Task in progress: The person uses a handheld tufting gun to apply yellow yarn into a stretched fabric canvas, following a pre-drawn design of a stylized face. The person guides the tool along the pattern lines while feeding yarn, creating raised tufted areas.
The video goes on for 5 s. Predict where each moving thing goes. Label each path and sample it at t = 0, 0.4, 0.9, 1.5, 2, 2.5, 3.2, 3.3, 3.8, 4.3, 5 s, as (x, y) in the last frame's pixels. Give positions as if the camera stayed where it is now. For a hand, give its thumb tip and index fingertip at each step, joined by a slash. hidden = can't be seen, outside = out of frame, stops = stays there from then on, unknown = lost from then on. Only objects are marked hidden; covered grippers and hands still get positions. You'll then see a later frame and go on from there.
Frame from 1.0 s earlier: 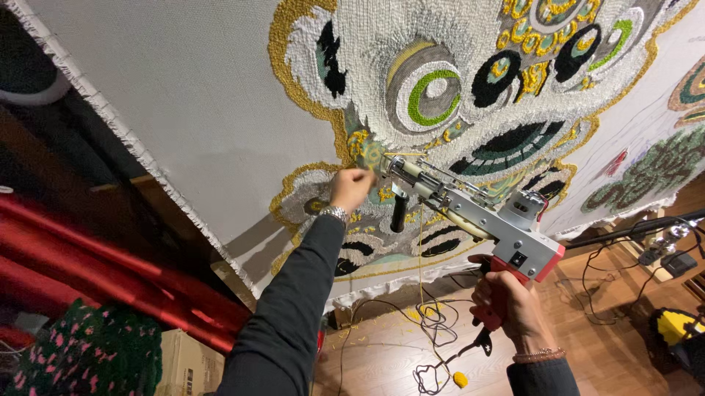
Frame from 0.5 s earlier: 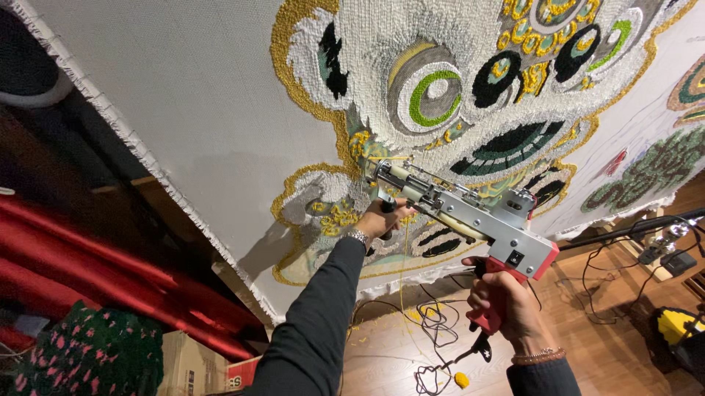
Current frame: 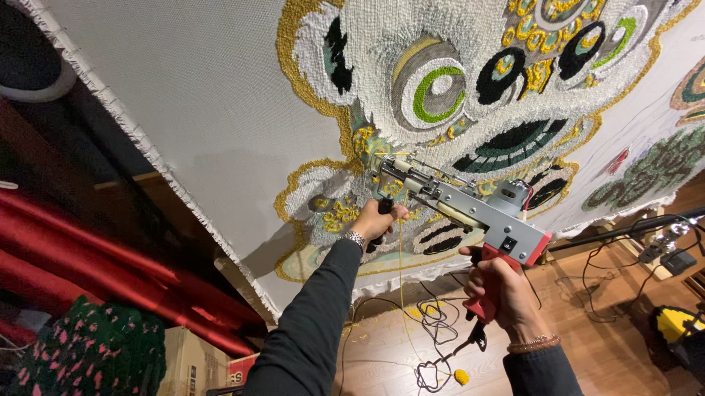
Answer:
silver and red tufting gun: (474, 217) (470, 212) (465, 206) (445, 190) (438, 187) (437, 185) (442, 185) (441, 187) (437, 188) (438, 190) (443, 194)
yellow yarn strand: (400, 270) (395, 268) (396, 266) (394, 265) (378, 254) hidden hidden hidden hidden hidden (382, 243)
left hand: (405, 209)/(403, 213) (400, 212)/(400, 215) (396, 205)/(399, 213) (380, 192)/(373, 195) (365, 174)/(353, 178) (364, 173)/(354, 179) (364, 171)/(352, 175) (364, 170)/(352, 177) (366, 169)/(357, 177) (361, 174)/(354, 174) (362, 177)/(355, 174)
right hand: (483, 262)/(461, 252) (479, 258)/(458, 249) (475, 254)/(454, 244) (449, 234)/(438, 227) (435, 228)/(432, 228) (433, 228)/(426, 226) (435, 226)/(427, 224) (434, 226)/(426, 224) (433, 229)/(431, 228) (428, 231)/(422, 229) (435, 230)/(429, 230)

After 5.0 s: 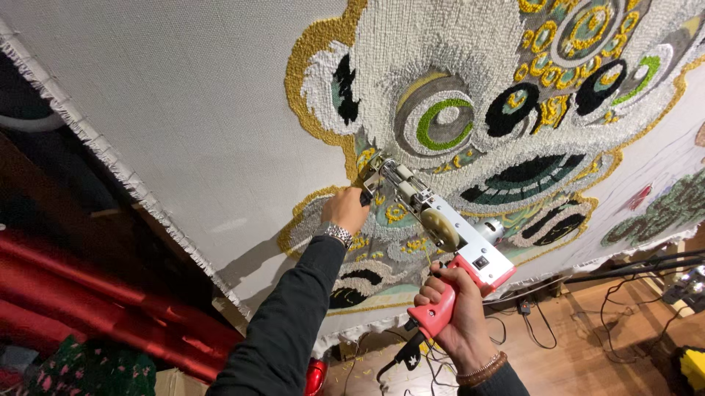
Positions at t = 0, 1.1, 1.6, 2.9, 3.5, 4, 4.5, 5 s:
silver and red tufting gun: (452, 229) (502, 261) (509, 264) (485, 248) (486, 245) (486, 244) (489, 246) (483, 237)
yellow yarn strand: (388, 275) (423, 300) (426, 303) (413, 302) (412, 299) stops
left hand: (368, 206)/(362, 203) (430, 237)/(430, 225) (424, 241)/(428, 242) (405, 237)/(411, 239) (403, 238)/(408, 235) (409, 237)/(406, 234) (414, 236)/(411, 236) (410, 230)/(408, 231)
right hand: (443, 269)/(437, 267) (509, 316)/(482, 300) (510, 322)/(485, 302) (486, 303)/(462, 286) (490, 297)/(467, 281) (491, 298)/(467, 282) (493, 299)/(470, 284) (486, 290)/(463, 276)

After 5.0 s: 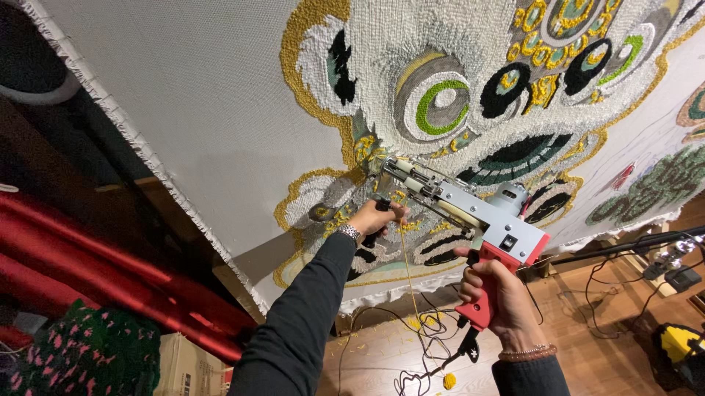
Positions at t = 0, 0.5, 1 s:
silver and red tufting gun: (476, 216) (461, 202) (449, 200)
yellow yarn strand: (409, 275) (406, 266) (384, 255)
left hand: (404, 211)/(402, 213) (402, 202)/(398, 206) (382, 186)/(371, 202)
right hand: (478, 265)/(455, 252) (462, 249)/(445, 237) (441, 239)/(429, 232)

